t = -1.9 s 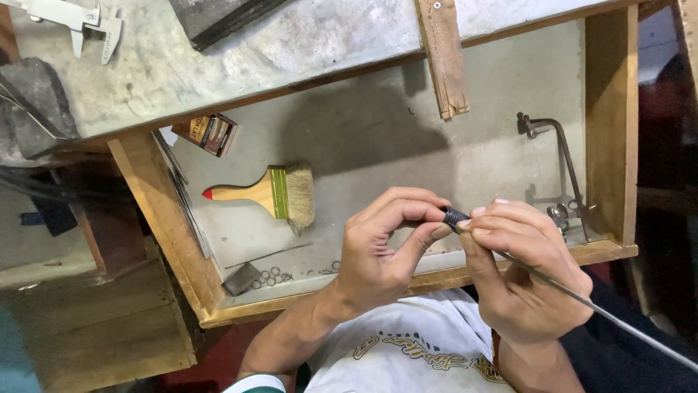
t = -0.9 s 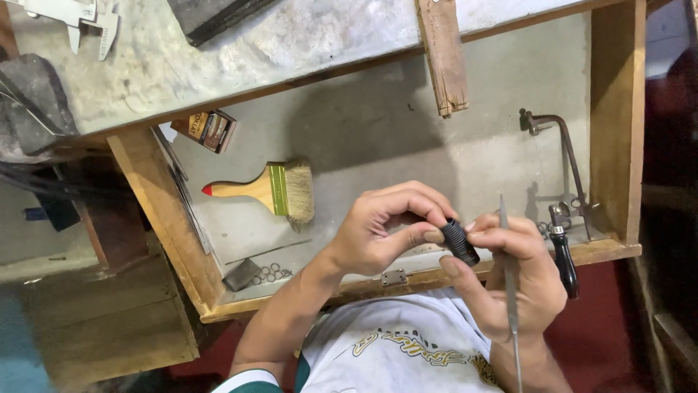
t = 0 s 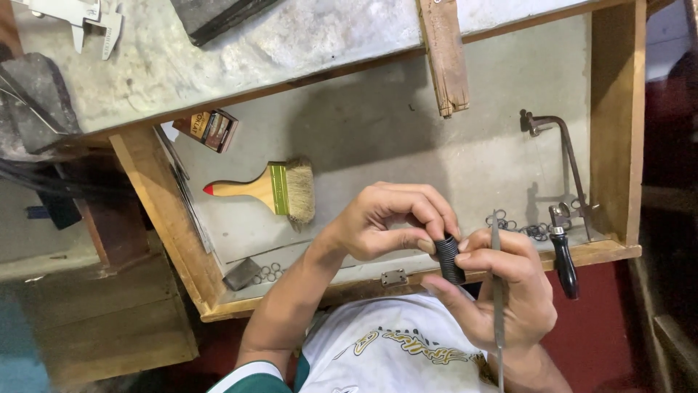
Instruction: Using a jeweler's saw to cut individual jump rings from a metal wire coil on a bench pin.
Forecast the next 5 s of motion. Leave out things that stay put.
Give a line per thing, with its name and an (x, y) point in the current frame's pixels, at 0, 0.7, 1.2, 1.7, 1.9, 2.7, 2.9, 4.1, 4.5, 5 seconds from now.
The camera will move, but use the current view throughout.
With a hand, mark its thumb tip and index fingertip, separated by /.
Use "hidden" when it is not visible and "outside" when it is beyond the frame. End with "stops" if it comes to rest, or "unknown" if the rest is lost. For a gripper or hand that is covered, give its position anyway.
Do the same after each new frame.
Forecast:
dark wire coil: (449, 260) (448, 256) (455, 245) (454, 238) (454, 238) (466, 208) (465, 205) (424, 171) (441, 170) (445, 148)
long thin metal file: (498, 306) (495, 303) (503, 291) (503, 286) (502, 286) (519, 277) (514, 269) outside outside outside
jeweler's saw with black handle: (565, 196) (565, 196) (565, 196) (565, 196) (565, 196) (565, 196) (565, 196) (565, 196) (562, 201) (555, 143)
small dark jump ring: hidden hidden hidden hidden hidden (368, 60) (341, 42) stops
left hand: (429, 243)/(437, 241) (433, 241)/(440, 237) (442, 230)/(448, 226) (442, 225)/(451, 220) (443, 222)/(450, 219) (379, 81)/(375, 79) (348, 44)/(342, 44) (419, 181)/(417, 157) (435, 180)/(433, 154) (441, 150)/(440, 129)
right hand: (426, 283)/(467, 257) (422, 282)/(467, 257) (440, 266)/(475, 244) (445, 257)/(475, 238) (445, 256)/(475, 238) (464, 221)/(486, 214) (465, 217)/(485, 210) (558, 47)/(575, 39) (542, 245)/(564, 245) (444, 178)/(474, 155)

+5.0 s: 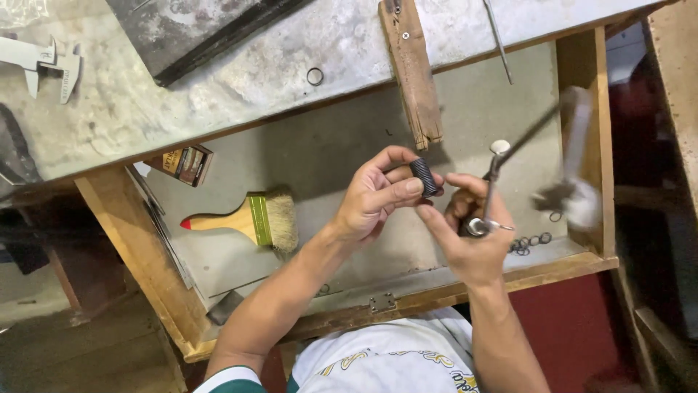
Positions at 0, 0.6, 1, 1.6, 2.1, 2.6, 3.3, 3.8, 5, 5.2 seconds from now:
dark wire coil: (423, 178) (423, 155) (421, 153) (422, 153) (419, 150) (418, 153) (418, 147) (416, 140) (415, 148) (415, 148)
jeweler's saw with black handle: (529, 175) (557, 158) (566, 157) (570, 157) (569, 151) (557, 148) (545, 141) (570, 173) (441, 172) (438, 171)
left hand: (419, 181)/(417, 159) (419, 161)/(413, 133) (418, 161)/(408, 132) (419, 161)/(413, 140) (418, 159)/(413, 141) (417, 160)/(413, 148) (419, 150)/(411, 132) (418, 150)/(407, 124) (413, 157)/(416, 129) (414, 158)/(420, 136)
right hand: (424, 206)/(452, 182) (426, 164)/(443, 155) (425, 162)/(443, 155) (425, 160)/(442, 155) (424, 157)/(440, 152) (426, 155)/(439, 152) (426, 151)/(438, 150) (438, 173)/(459, 158) (442, 217)/(444, 194) (442, 213)/(443, 191)

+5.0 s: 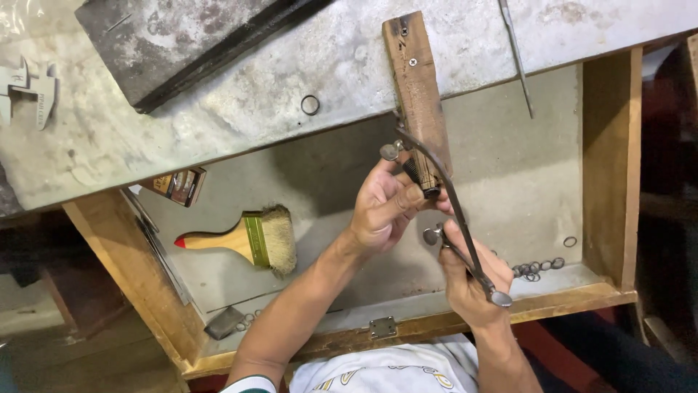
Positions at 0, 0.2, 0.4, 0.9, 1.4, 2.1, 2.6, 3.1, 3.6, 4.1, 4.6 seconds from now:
right hand: (449, 252)/(452, 228) (449, 250)/(451, 226) (453, 238)/(449, 218) (448, 239)/(442, 221) (449, 246)/(452, 225) (435, 256)/(445, 232) (439, 272)/(448, 239) (440, 266)/(448, 239) (445, 274)/(449, 241) (446, 280)/(451, 248) (441, 276)/(451, 242)

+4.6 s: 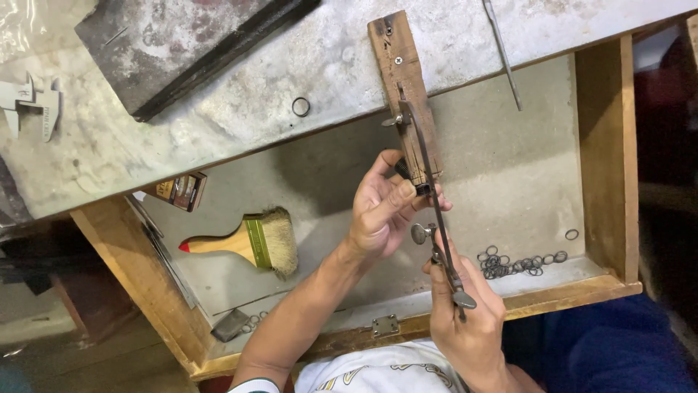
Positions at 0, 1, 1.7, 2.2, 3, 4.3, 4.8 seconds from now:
dark wire coil: (413, 178) (416, 181) (414, 181) (418, 181) (416, 184) (420, 182) (421, 190)
jeweler's saw with black handle: (435, 204) (447, 233) (445, 239) (449, 237) (444, 239) (444, 233) (433, 246)
left hand: (411, 188)/(408, 158) (411, 190)/(408, 154) (413, 187)/(409, 149) (412, 189)/(409, 153) (413, 190)/(409, 156) (412, 187)/(409, 153) (415, 216)/(407, 160)
right hand: (436, 272)/(444, 238) (436, 279)/(443, 247) (438, 280)/(443, 248) (439, 280)/(444, 246) (436, 282)/(444, 248) (434, 275)/(445, 241) (428, 283)/(444, 262)

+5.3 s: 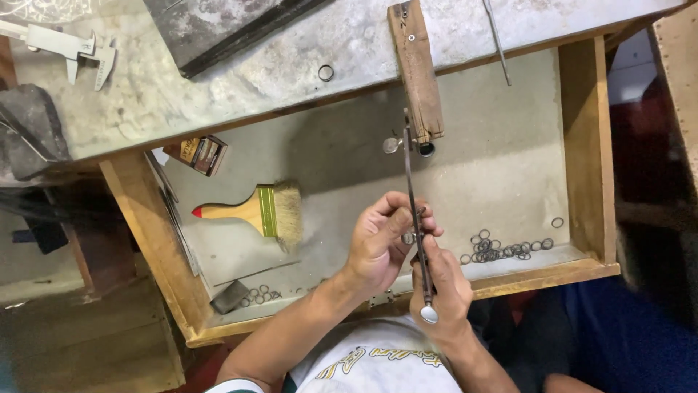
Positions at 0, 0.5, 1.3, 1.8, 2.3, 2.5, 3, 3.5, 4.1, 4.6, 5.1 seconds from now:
dark wire coil: (426, 147) (426, 147) (426, 147) (426, 147) (426, 147) (426, 147) (437, 165) (455, 227) (459, 239) (459, 248) (458, 245)
jeweler's saw with black handle: (413, 213) (403, 224) (569, 237) (551, 212) (538, 204) stops
small dark jump ring: (325, 73) (325, 73) (325, 73) (325, 73) (326, 76) (348, 101) (395, 185) (426, 225) (431, 236) (433, 248) hidden
small dark jump ring: (421, 211) (409, 219) hidden hidden hidden hidden hidden hidden hidden hidden hidden
left hand: (408, 212)/(413, 211) (398, 216)/(403, 216) (485, 240)/(487, 215) (392, 158)/(387, 150) (331, 95)/(326, 80) (348, 111)/(347, 106) (388, 196)/(387, 183) (421, 241)/(417, 227) (424, 250)/(423, 237) stops
right hand: (418, 263)/(430, 239) (426, 269)/(425, 242) (503, 272)/(523, 247) (527, 265)/(536, 248) (508, 235)/(524, 227) (425, 186)/(457, 162) (432, 172)/(435, 155) (463, 236)/(456, 213) (458, 265)/(460, 223) (448, 262)/(454, 228) (445, 258)/(453, 225)

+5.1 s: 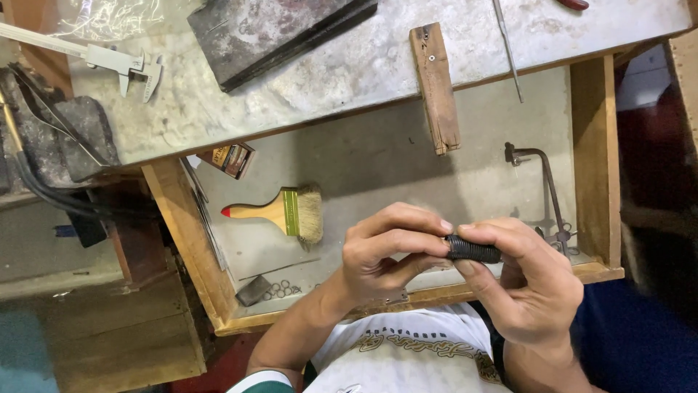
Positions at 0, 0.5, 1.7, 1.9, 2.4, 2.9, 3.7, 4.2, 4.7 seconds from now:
dark wire coil: (473, 250) (470, 247) (468, 240) (463, 234) (461, 231) (456, 232) (449, 227) stops
left hand: (443, 258)/(446, 247) (442, 252)/(443, 243) (440, 246)/(442, 236) (437, 239)/(440, 230) (433, 234)/(436, 229) (430, 233)/(432, 229) (422, 233)/(424, 227) (426, 233)/(427, 228) (421, 233)/(420, 225)
right hand: (461, 260)/(469, 232) (459, 257)/(467, 229) (457, 248)/(463, 222) (454, 244)/(461, 217) (453, 244)/(473, 218) (449, 243)/(468, 220) (522, 70)/(536, 81) (657, 8)/(654, 17) unknown

